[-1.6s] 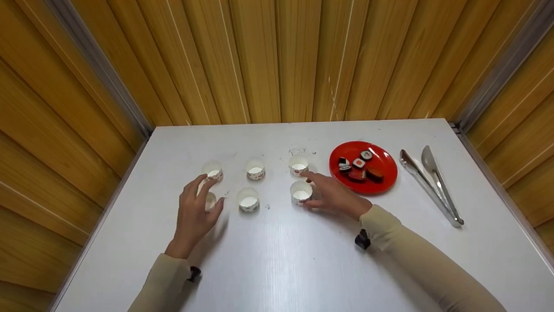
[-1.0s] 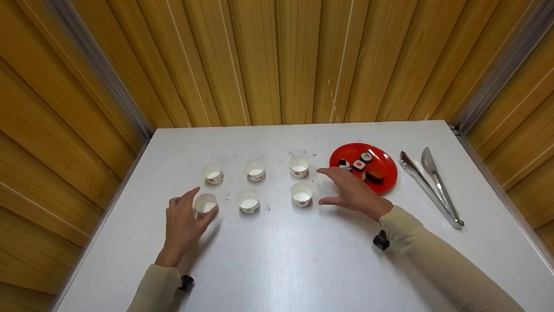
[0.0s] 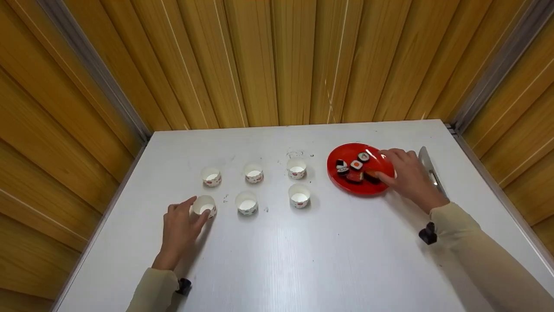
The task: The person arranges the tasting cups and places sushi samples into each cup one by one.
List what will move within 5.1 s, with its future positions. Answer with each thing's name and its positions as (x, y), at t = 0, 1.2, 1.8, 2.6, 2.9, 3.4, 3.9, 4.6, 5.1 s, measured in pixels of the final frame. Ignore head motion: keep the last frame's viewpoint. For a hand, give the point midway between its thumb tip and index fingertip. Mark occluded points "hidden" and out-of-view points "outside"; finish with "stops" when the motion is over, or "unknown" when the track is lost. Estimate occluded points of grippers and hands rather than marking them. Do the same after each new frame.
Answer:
metal serving tongs: (432, 180) (429, 184) (427, 184) (430, 174) (431, 169) (423, 153) (406, 148) (393, 148) (390, 153)
right hand: (383, 166) (427, 174) (430, 178) (435, 175) (435, 174) (428, 160) (415, 156) (403, 159) (401, 162)

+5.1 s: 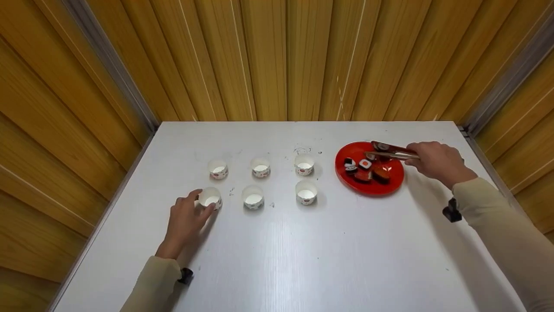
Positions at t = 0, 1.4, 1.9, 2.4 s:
metal serving tongs: (402, 153) (402, 153) (402, 149) (395, 143)
sushi roll with green center: (371, 156) (372, 155) (372, 151) (364, 146)
right hand: (412, 163) (411, 163) (412, 157) (405, 153)

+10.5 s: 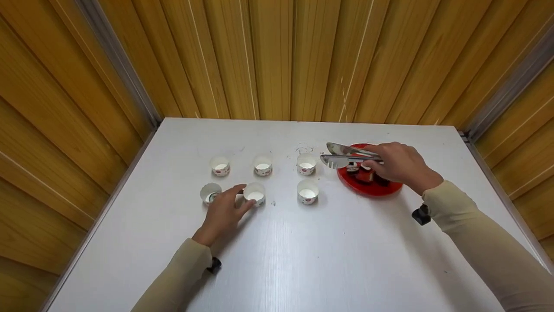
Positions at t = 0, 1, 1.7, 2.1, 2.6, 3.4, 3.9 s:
metal serving tongs: (357, 155) (377, 162) (379, 163) (378, 163) (379, 163) (367, 155) (351, 156)
sushi roll with patterned white top: (352, 169) (352, 169) (352, 166) (352, 166) (352, 165) (343, 157) (326, 158)
right hand: (369, 163) (389, 172) (392, 175) (392, 175) (391, 173) (382, 162) (364, 163)

